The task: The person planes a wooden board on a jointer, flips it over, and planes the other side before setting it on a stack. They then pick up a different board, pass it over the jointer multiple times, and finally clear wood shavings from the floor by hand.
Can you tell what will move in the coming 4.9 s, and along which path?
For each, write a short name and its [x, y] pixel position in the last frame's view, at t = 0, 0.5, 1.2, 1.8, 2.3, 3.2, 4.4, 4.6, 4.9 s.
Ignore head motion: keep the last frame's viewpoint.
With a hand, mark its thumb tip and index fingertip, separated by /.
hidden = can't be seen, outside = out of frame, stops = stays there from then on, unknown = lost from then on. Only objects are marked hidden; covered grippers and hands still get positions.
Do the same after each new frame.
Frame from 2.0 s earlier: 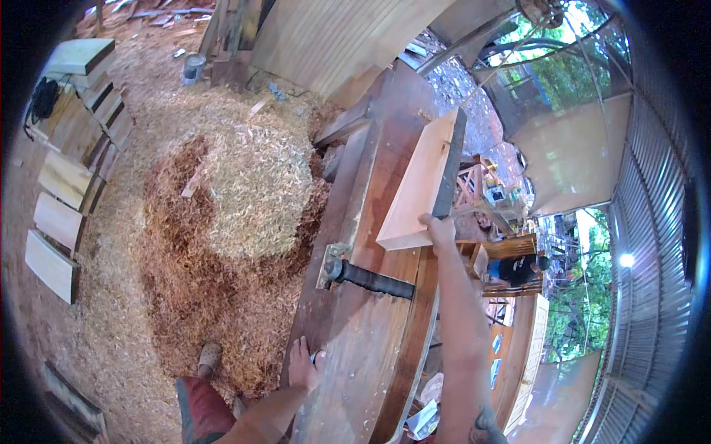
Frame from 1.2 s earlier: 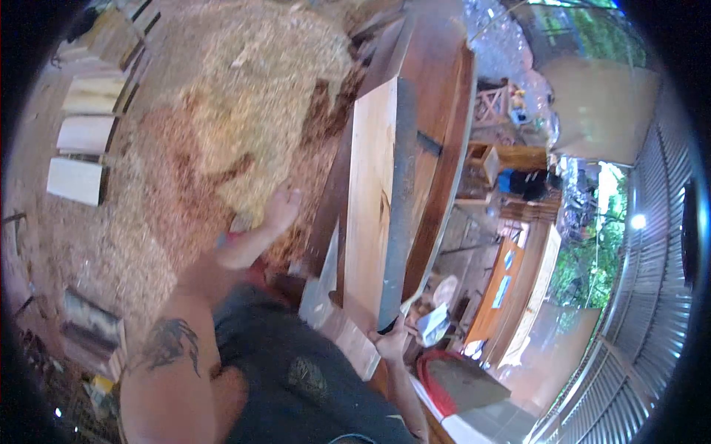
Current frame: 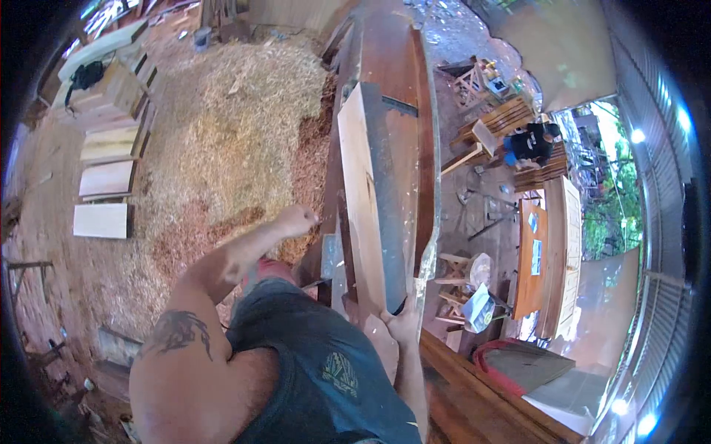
pale planed wooden board with dark edge: [372, 205] [377, 267] [405, 299] [404, 296] [377, 300] [362, 288] [361, 279] [372, 274] [382, 290]
left hand: [316, 219]/[313, 219] [332, 173]/[328, 164] [423, 188]/[402, 189] [421, 188]/[404, 186] [371, 182]/[360, 189] [383, 195]/[371, 180] [372, 190]/[355, 183] [359, 181]/[346, 171] [354, 175]/[348, 171]
right hand: [382, 309]/[408, 282] [390, 377]/[408, 359] [425, 376]/[423, 371] [424, 376]/[421, 371] [393, 400]/[388, 392] [390, 401]/[397, 404] [406, 406]/[401, 404] [416, 396]/[408, 391] [411, 393]/[406, 394]

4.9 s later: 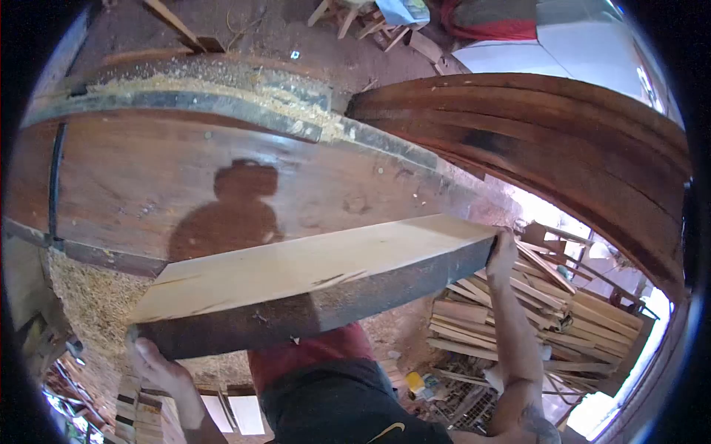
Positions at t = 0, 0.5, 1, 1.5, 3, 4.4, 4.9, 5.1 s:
pale planed wooden board with dark edge: [322, 286] [355, 301] [377, 287] [326, 287] [328, 239] [207, 184] [149, 181] [137, 179]
left hand: [136, 341]/[134, 320] [123, 324]/[127, 302] [108, 302]/[115, 282] [112, 298]/[114, 273] [161, 258]/[160, 249] [188, 167]/[137, 160] [128, 160]/[91, 159] [115, 157]/[82, 157]
right hand: [498, 233]/[494, 231] [488, 293]/[482, 291] [488, 282]/[484, 282] [438, 192]/[431, 201] [450, 245]/[443, 236] [368, 229]/[379, 230] [308, 219]/[329, 221] [291, 216]/[318, 221]

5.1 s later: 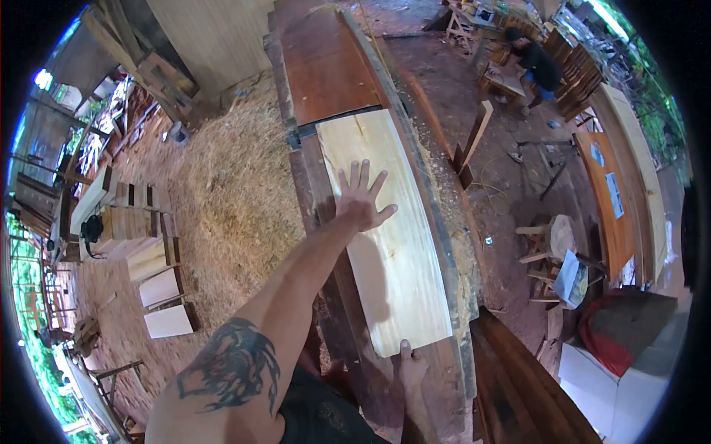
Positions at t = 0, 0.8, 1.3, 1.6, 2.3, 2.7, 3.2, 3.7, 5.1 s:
pale planed wooden board with dark edge: [387, 231] [381, 205] [378, 193] [376, 185] [367, 167] [358, 154] [352, 136] [343, 112] [314, 67]
left hand: [395, 207]/[384, 171] [388, 183]/[376, 149] unknown
right hand: [404, 342]/[405, 356] [395, 324]/[403, 317] [365, 308]/[379, 281] [365, 298]/[377, 270] [353, 267]/[370, 241] [347, 245]/[362, 221] [340, 215]/[354, 191] [331, 182]/[344, 161] [314, 113]/[322, 98]

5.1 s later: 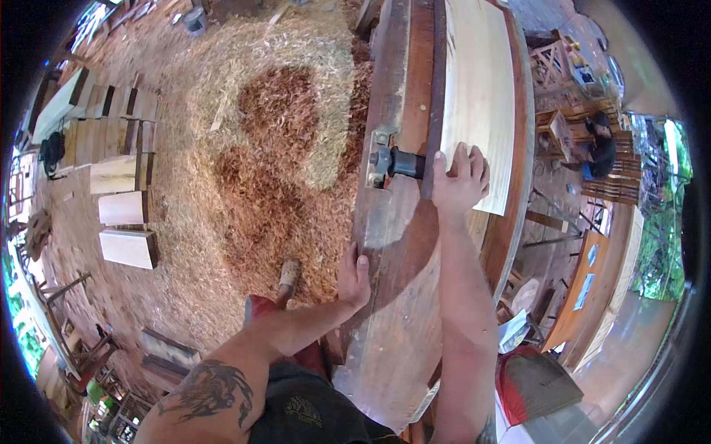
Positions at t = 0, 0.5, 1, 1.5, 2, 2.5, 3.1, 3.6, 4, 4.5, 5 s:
pale planed wooden board with dark edge: [478, 94] [474, 83] [464, 50] [429, 29] [463, 16] [473, 35] [402, 239] [359, 438] [374, 422] [317, 437] [160, 392]
left hand: [363, 257]/[352, 244] [362, 258]/[352, 243] [367, 258]/[352, 243] [370, 261]/[352, 244] [370, 260]/[351, 244] [370, 259]/[353, 245] [303, 257]/[307, 245] outside [369, 432]/[394, 434] [288, 435]/[301, 438] [149, 395]/[138, 383]
right hand: [439, 157]/[461, 146] [441, 134]/[463, 124] [432, 74]/[456, 69] [349, 59]/[375, 30] [444, 63]/[496, 40] [471, 78]/[489, 84] [403, 389]/[440, 376] outside outside outside outside

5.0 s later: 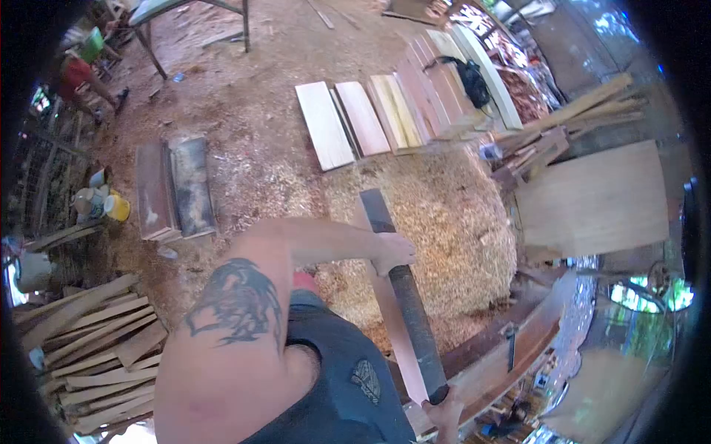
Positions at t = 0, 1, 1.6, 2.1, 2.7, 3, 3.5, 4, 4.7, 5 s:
pale planed wooden board with dark edge: [402, 294] [361, 112] [350, 15] [311, 111] [320, 117] [316, 111] stops
left hand: [381, 276]/[405, 264] [379, 81]/[387, 77] outside [302, 58]/[293, 66] [318, 75]/[309, 78] [290, 89]/[286, 83] [258, 128]/[251, 138] [275, 144]/[271, 152] [220, 295]/[225, 299] [208, 271]/[215, 275]
right hand: [425, 403]/[446, 387] [422, 178]/[409, 188] [423, 70]/[415, 77] [352, 150]/[346, 156] [347, 152]/[343, 155] [346, 172]/[347, 180] [368, 166]/[366, 171] [419, 127]/[420, 130] [241, 143]/[242, 144] [225, 152]/[228, 153]

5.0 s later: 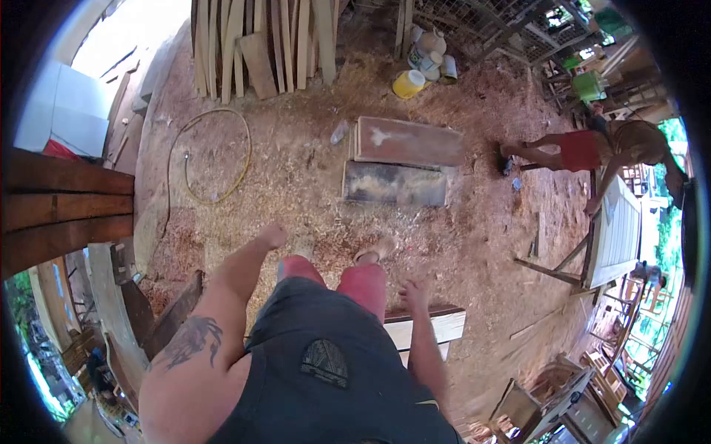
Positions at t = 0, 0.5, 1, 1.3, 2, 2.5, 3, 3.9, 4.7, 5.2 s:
rough grey weathered wooden board: [394, 184] [394, 184] [394, 184] [394, 184] [417, 205] [462, 195] [471, 191] [447, 190] [409, 177] [401, 174]
left hand: [285, 233]/[281, 234] [348, 215]/[339, 217] [343, 187]/[336, 189] [351, 171]/[349, 171] [401, 204]/[397, 208] [458, 198]/[450, 196] [327, 217]/[317, 222] [329, 244]/[321, 248] [288, 301]/[287, 305] [295, 286]/[294, 290]
right hand: [403, 283]/[402, 280] [393, 262]/[404, 254] [400, 254]/[411, 242] [406, 251]/[415, 240] [415, 234]/[430, 222] [484, 204]/[496, 194] [498, 197]/[505, 190] [487, 189]/[491, 169] [435, 166]/[432, 147] [424, 171]/[420, 148]

